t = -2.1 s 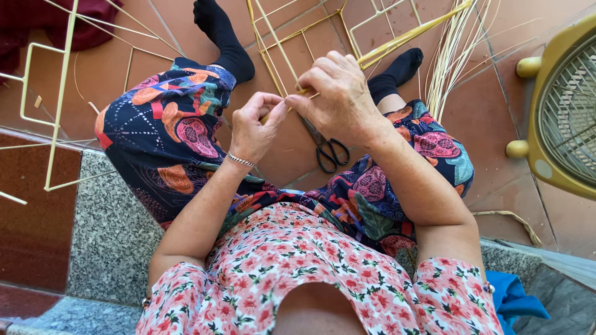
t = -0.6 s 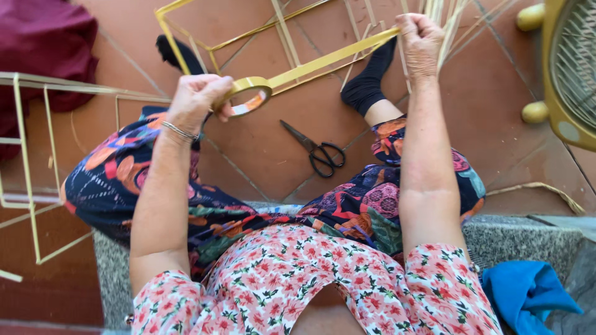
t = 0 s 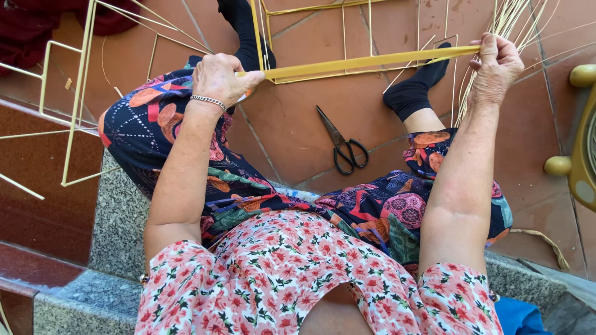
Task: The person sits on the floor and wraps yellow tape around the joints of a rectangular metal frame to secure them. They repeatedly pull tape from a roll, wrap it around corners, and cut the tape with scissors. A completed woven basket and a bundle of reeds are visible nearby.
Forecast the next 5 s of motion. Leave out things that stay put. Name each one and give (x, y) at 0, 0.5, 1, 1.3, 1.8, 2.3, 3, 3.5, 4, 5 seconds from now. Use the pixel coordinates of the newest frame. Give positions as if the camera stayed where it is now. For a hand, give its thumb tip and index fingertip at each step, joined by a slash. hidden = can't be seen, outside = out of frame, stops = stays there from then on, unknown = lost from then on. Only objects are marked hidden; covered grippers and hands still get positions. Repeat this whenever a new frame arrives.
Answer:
roll of yellow tape: (242, 87) hidden hidden hidden (263, 107) (279, 108) (287, 116) (287, 122) (274, 116) (270, 114)
yellow-taped rectangular metal frame: (349, 33) (349, 33) (379, 13) (384, 5) (397, 8) (396, 3) outside (378, 14) (380, 31) (348, 35)
left hand: (261, 76)/(239, 77) (261, 71)/(262, 70) (272, 66)/(260, 67) (263, 69)/(265, 58) (279, 85)/(274, 83) (290, 90)/(282, 90) (298, 95)/(293, 94) (302, 98)/(295, 97) (295, 81)/(289, 81) (284, 79)/(284, 80)
right hand: (491, 33)/(487, 34) (470, 35)/(475, 35) (407, 53)/(412, 49) (445, 42)/(457, 32) (467, 19)/(467, 23) outside (411, 12)/(401, 17) (334, 46)/(318, 55) (304, 77)/(316, 72) (378, 240)/(398, 235)

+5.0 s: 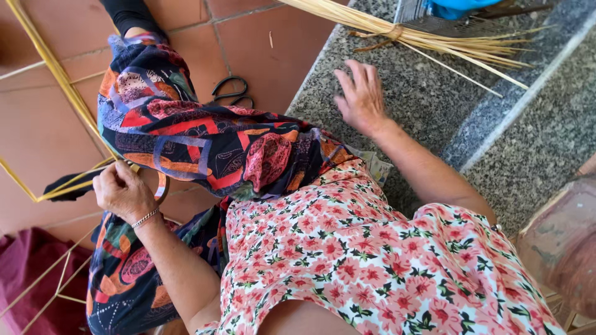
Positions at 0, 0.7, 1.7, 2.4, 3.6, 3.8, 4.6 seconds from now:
roll of yellow tape: (156, 184) (156, 172) hidden hidden hidden (158, 193) (81, 200)
yellow-taped rectangular metal frame: (51, 107) (128, 159) (74, 177) (86, 154) (79, 150) (79, 150) outside
black scissors: (226, 95) (226, 95) (219, 122) (203, 160) (196, 160) (222, 129) (208, 128)
left hand: (118, 167)/(120, 166) (132, 156)/(135, 162) (147, 189)/(138, 183) (148, 183)/(135, 186) (150, 194)/(150, 194) (156, 194)/(154, 196) (57, 203)/(61, 200)
right hand: (337, 98)/(337, 72) (343, 27)/(341, 18) (231, 126)/(217, 107) (208, 183)/(208, 164) (197, 180)/(188, 166) (229, 140)/(212, 128) (180, 165)/(171, 160)

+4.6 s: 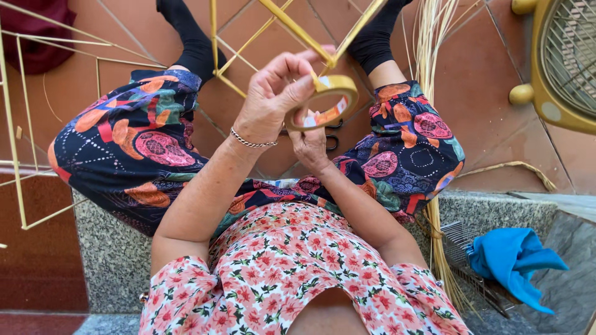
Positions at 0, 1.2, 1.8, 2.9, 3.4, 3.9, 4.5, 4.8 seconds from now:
roll of yellow tape: (321, 102) (309, 117) (297, 134) (202, 7) (190, 20) (181, 31) (189, 13) (182, 19)
yellow-taped rectangular metal frame: (284, 28) (307, 32) (307, 32) (307, 32) (307, 32) outside (262, 0) (243, 3)
black scissors: (326, 133) (308, 128) stops
left hand: (308, 82)/(308, 82) (307, 126)/(315, 115) (303, 149)/(298, 101) outside outside outside/(246, 1) outside outside
right hand: (288, 127)/(291, 117) (399, 53)/(411, 32) (334, 102)/(342, 103) outside outside outside outside outside

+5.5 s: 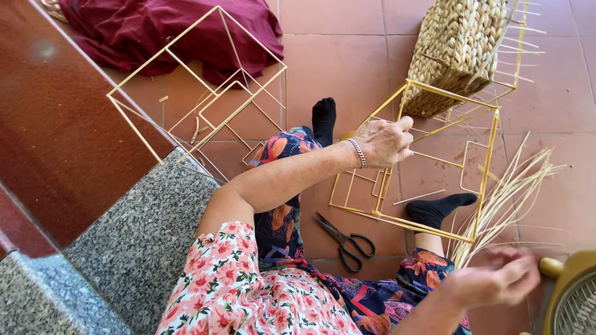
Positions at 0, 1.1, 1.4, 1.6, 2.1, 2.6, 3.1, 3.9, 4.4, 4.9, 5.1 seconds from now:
roll of yellow tape: (350, 140) hidden hidden (385, 147) (379, 148) (369, 155) (357, 157) (365, 155) (347, 189) (384, 211) (387, 205)
yellow-taped rectangular metal frame: (421, 158) (443, 150) (447, 153) (448, 146) (434, 150) (425, 156) (417, 149) (416, 151) (421, 182) (427, 182) (435, 187)
black scissors: (344, 240) (346, 239) (347, 238) (348, 231) (353, 237) (365, 240) (430, 222) (451, 151) (424, 242) (385, 240) (424, 243)
left hand: (411, 157)/(396, 151) (394, 144)/(392, 140) (393, 144)/(387, 141) (397, 138)/(385, 137) (386, 132)/(383, 132) (370, 140)/(371, 122) (373, 141)/(371, 140) (370, 147)/(369, 147) (347, 188)/(347, 187) (384, 210)/(385, 207) (384, 195)/(386, 193)
right hand: (525, 258)/(514, 254) (348, 247)/(351, 242) (346, 244)/(349, 238) (341, 252)/(348, 240) (352, 243)/(354, 231) (356, 252)/(364, 241) (436, 273)/(404, 268) (403, 198)/(387, 201) (375, 276)/(376, 265) (350, 250)/(353, 242) (376, 234)/(406, 228)

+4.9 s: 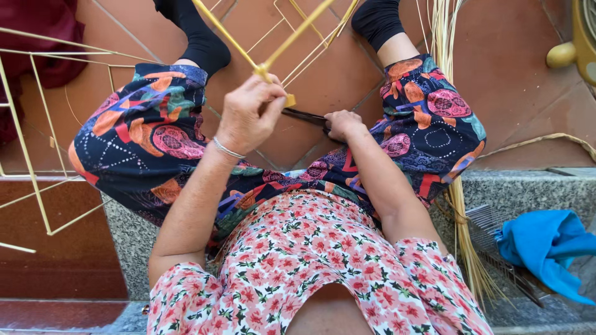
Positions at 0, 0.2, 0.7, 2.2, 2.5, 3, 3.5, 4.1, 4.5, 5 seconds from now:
roll of yellow tape: (283, 100) (269, 100) outside (311, 115) (321, 104) (310, 98) (268, 118) (234, 120) (226, 120) (215, 120)
yellow-taped rectangular metal frame: (279, 33) (283, 38) (279, 27) (270, 45) (270, 45) (270, 45) (270, 45) (266, 49) (254, 33) (242, 5)
left hand: (282, 98)/(280, 95) (257, 89)/(256, 88) outside (314, 127)/(317, 105) (312, 123)/(312, 89) (310, 96)/(311, 80) (263, 115)/(262, 103) (253, 111)/(235, 109) (260, 113)/(254, 111) (254, 108)/(252, 108)
right hand: (328, 125)/(326, 113) (336, 93)/(360, 61) (361, 71)/(352, 73) (327, 105)/(327, 103) (348, 71)/(354, 77) (343, 61)/(351, 62) (342, 59)/(349, 55) (338, 58)/(344, 56) (332, 75)/(325, 67) (331, 69)/(329, 61)

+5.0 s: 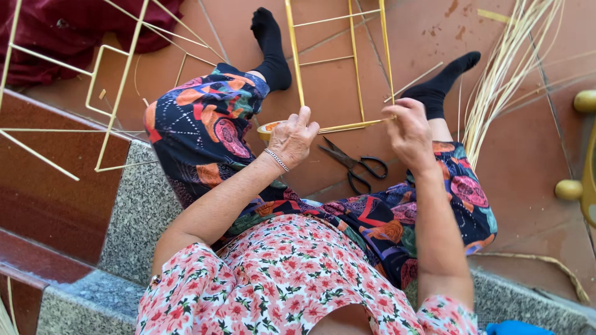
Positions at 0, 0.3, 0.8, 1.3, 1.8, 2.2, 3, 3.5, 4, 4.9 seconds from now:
roll of yellow tape: (272, 131) (278, 129) (283, 121) hidden hidden hidden (307, 124) (308, 132) (311, 142) (323, 111)
yellow-taped rectangular metal frame: (340, 51) (339, 48) (337, 20) (350, 28) (353, 73) (353, 73) (353, 73) (353, 73) (353, 73) (334, 36)
black scissors: (353, 165) (353, 165) (351, 168) (349, 167) (367, 188) (353, 180) (334, 154) (327, 152) (337, 164) (366, 174)
left hand: (309, 133)/(307, 132) (313, 131)/(313, 130) (324, 120)/(318, 119) (322, 110)/(312, 83) (317, 107)/(317, 113) (318, 108)/(317, 108) (308, 117)/(307, 119) (309, 120)/(306, 121) (309, 141)/(307, 140) (318, 79)/(316, 81)
right hand: (389, 122)/(389, 115) (366, 161)/(370, 158) (365, 179)/(367, 167) (354, 178)/(360, 162) (369, 199)/(364, 183) (355, 187)/(347, 176) (335, 164)/(331, 155) (327, 162)/(329, 150) (333, 178)/(345, 164) (384, 142)/(391, 132)

